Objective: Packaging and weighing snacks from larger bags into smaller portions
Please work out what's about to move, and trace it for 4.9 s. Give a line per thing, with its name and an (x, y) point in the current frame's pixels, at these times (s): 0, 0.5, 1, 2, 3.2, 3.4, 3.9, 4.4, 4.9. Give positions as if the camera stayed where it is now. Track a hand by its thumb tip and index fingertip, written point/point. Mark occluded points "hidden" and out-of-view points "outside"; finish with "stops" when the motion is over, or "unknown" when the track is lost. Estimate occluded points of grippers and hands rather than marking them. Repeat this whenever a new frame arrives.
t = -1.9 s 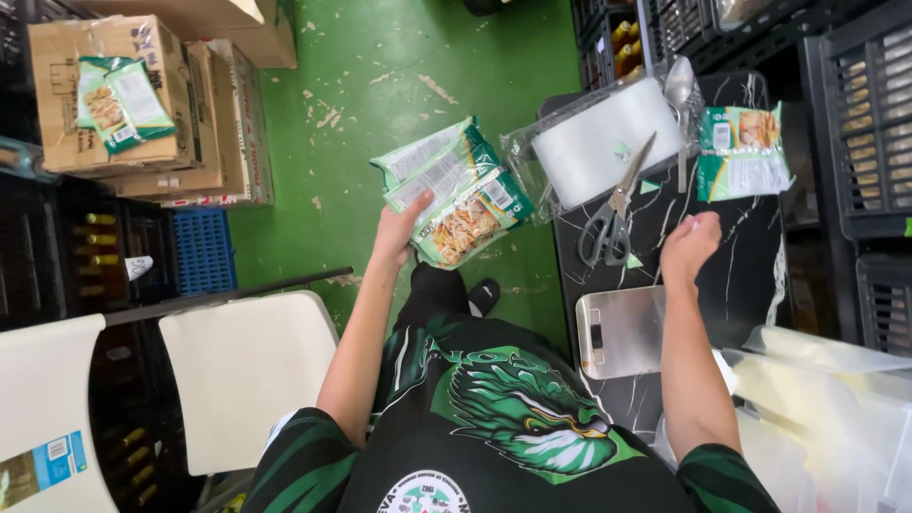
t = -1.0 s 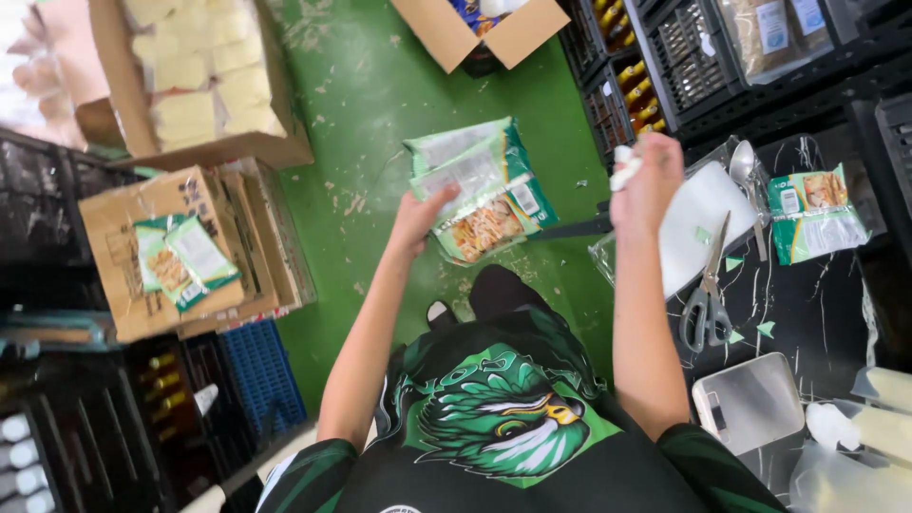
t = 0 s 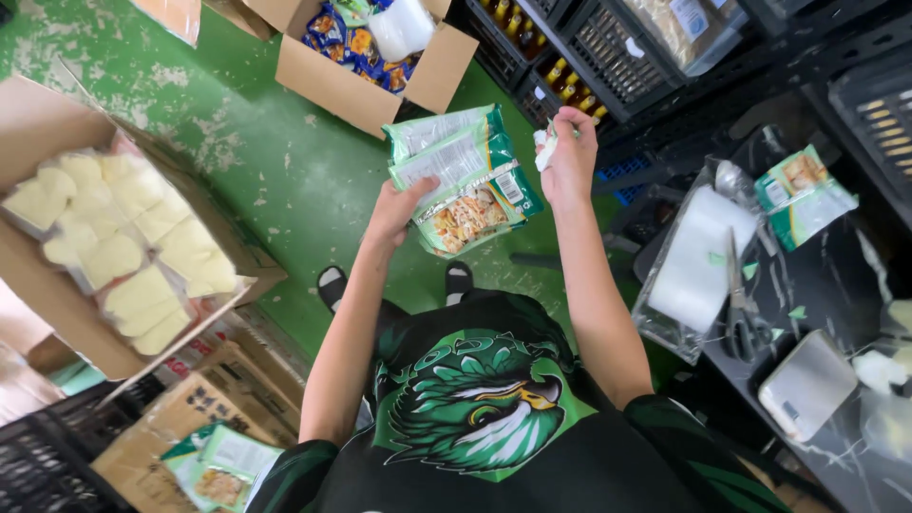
bunch of empty green packets: (462, 180) (282, 152) (155, 86) outside outside outside outside outside outside
small crumpled white tissue: (544, 147) (400, 139) (304, 84) hidden hidden hidden hidden hidden hidden
left hand: (442, 175)/(435, 177) (282, 149)/(284, 156) (154, 91)/(174, 93) outside outside outside outside outside outside
right hand: (557, 118)/(563, 111) (409, 106)/(414, 98) (306, 42)/(306, 43) outside outside outside outside outside outside

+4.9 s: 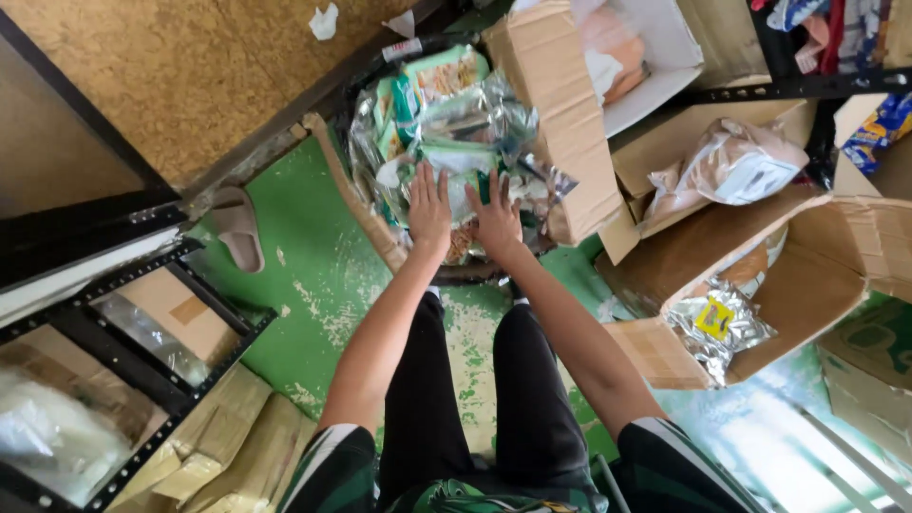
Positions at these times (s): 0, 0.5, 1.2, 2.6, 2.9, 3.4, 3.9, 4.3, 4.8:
left hand: (446, 204)/(443, 170) (449, 181)/(446, 156) (436, 216)/(436, 173) outside outside outside outside/(882, 191) outside outside
right hand: (474, 220)/(466, 184) (483, 199)/(463, 171) (470, 210)/(467, 196) outside outside outside outside outside outside

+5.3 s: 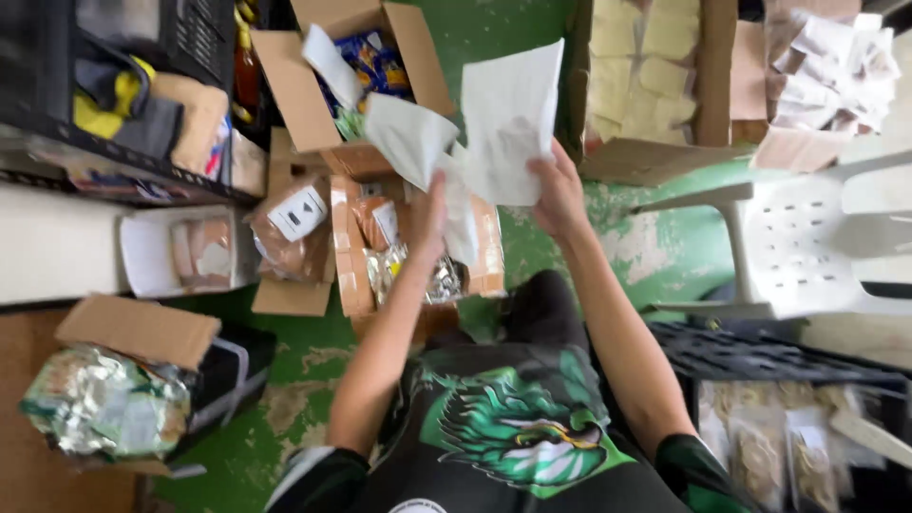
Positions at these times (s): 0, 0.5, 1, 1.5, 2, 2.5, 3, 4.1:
creased white paper towel: (425, 157) (548, 1) outside outside outside outside outside outside
flat white paper towel: (510, 123) outside outside outside outside outside outside outside
left hand: (454, 160)/(448, 176) outside/(562, 22) outside outside outside outside outside outside
right hand: (527, 163)/(533, 130) outside outside outside outside outside outside outside

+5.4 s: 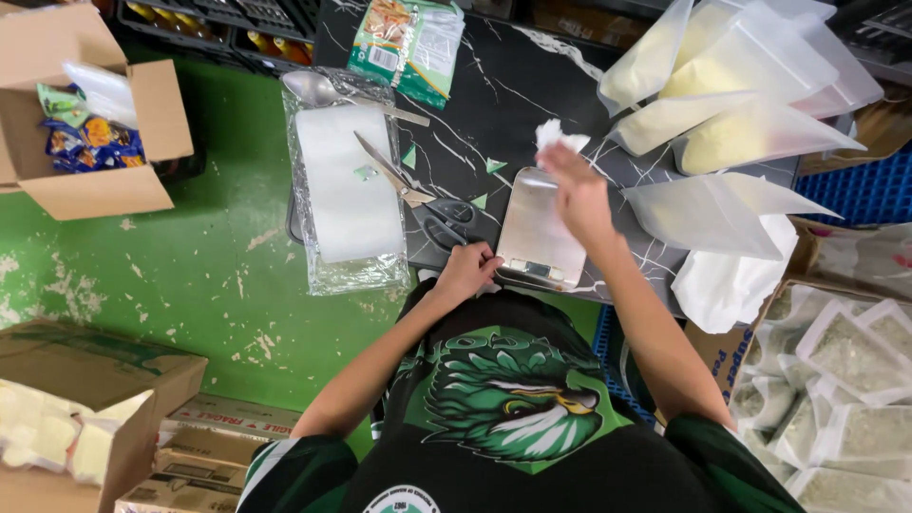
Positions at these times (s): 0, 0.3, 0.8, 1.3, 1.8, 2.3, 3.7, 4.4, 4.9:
crumpled white tissue wad: (557, 138) (550, 147) (574, 203) (560, 138) (550, 152) stops
gray-handled scissors: (415, 197) (415, 197) (423, 186) (433, 191) (417, 165) (363, 160) stops
green seasoning packet: (408, 47) (408, 47) (408, 47) (408, 47) (408, 47) (408, 47) (408, 47) (373, 45) (355, 137)
left hand: (501, 263)/(494, 264) (500, 263)/(492, 263) (424, 184)/(394, 157) (434, 178)/(405, 143) (393, 161)/(383, 143) (321, 166)/(305, 129) (395, 113)/(410, 115) (360, 14)/(355, 18) (363, 132)/(346, 47)
right hand: (560, 171)/(537, 159) (552, 175)/(529, 161) (553, 232)/(538, 215) (545, 144)/(537, 136) (424, 192)/(423, 193) (384, 164)/(380, 161) (447, 167)/(445, 153) (421, 94)/(476, 51) (414, 125)/(401, 125)

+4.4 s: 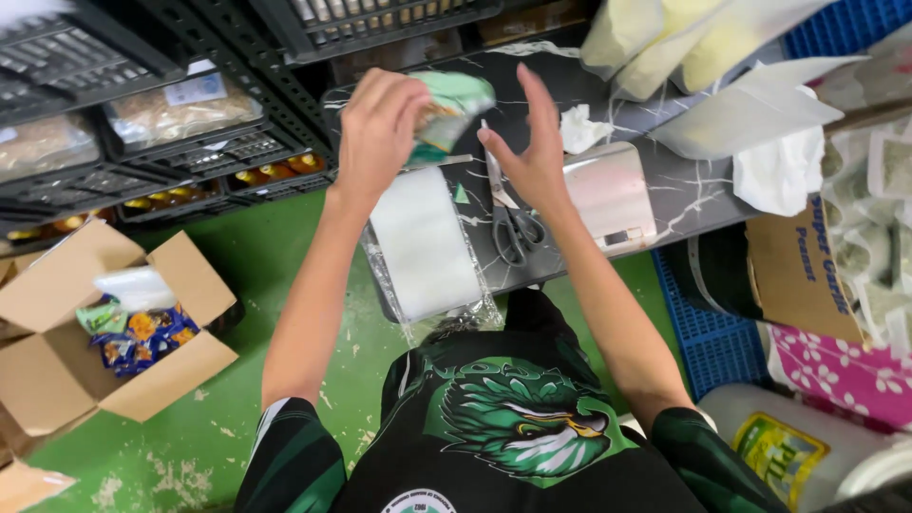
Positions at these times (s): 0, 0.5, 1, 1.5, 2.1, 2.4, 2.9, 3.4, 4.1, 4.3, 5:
green seasoning packet: (445, 111) (457, 193) (512, 209) (492, 196) (528, 245) (530, 229) (495, 237) (493, 235) (490, 260) (482, 261) (477, 248)
left hand: (426, 93)/(425, 97) (476, 182)/(427, 124) (532, 240)/(499, 203) (505, 218)/(490, 217) (505, 249)/(471, 190) (513, 233)/(497, 201) (462, 214)/(461, 201) (432, 214)/(420, 187) (474, 232)/(475, 218) (475, 243)/(473, 222) (505, 287)/(472, 219)
right hand: (484, 133)/(521, 73) (502, 158)/(492, 163) (545, 176)/(536, 180) (523, 189)/(515, 165) (558, 189)/(550, 198) (566, 176)/(541, 170) (524, 212)/(524, 208) (528, 204)/(529, 212) (487, 244)/(486, 231) (486, 249)/(484, 240) (471, 231)/(470, 242)

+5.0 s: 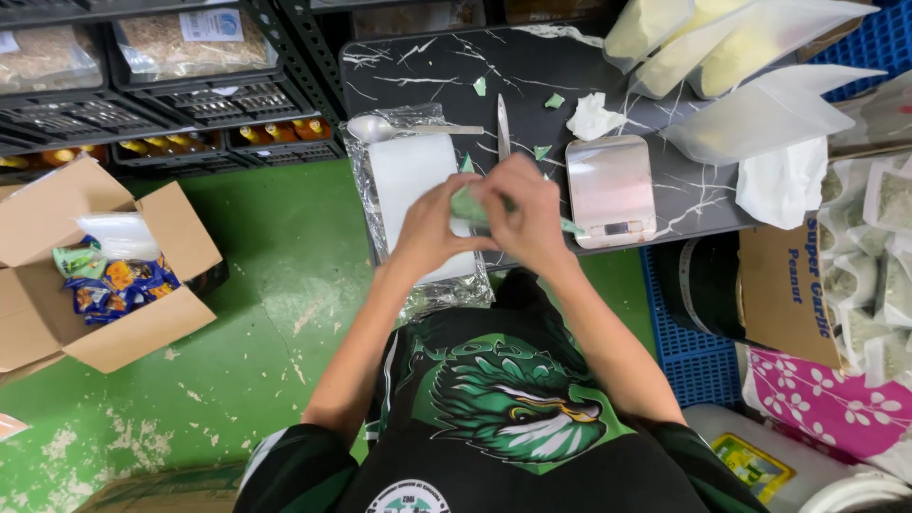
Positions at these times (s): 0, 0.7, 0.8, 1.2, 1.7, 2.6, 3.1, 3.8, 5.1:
gray-handled scissors: (504, 150) (504, 150) (504, 150) (504, 150) (504, 150) (504, 150) (504, 150) (504, 150) (506, 173)
green seasoning packet: (480, 209) (490, 206) (485, 205) (449, 183) (409, 204) (459, 206) (463, 201) (458, 214) (452, 210)
left hand: (504, 251)/(479, 179) (487, 200)/(490, 178) (477, 194)/(480, 184) (455, 182)/(449, 178) (445, 195)/(442, 164) (443, 190)/(451, 170) (450, 187)/(461, 170) (468, 201)/(463, 202) (438, 199)/(438, 202)
right hand: (478, 187)/(476, 197) (490, 183)/(493, 188) (485, 184)/(486, 188) (496, 184)/(496, 163) (448, 176)/(442, 178) (460, 177)/(452, 185) (463, 180)/(464, 187) (469, 184)/(468, 192) (509, 221)/(519, 193)

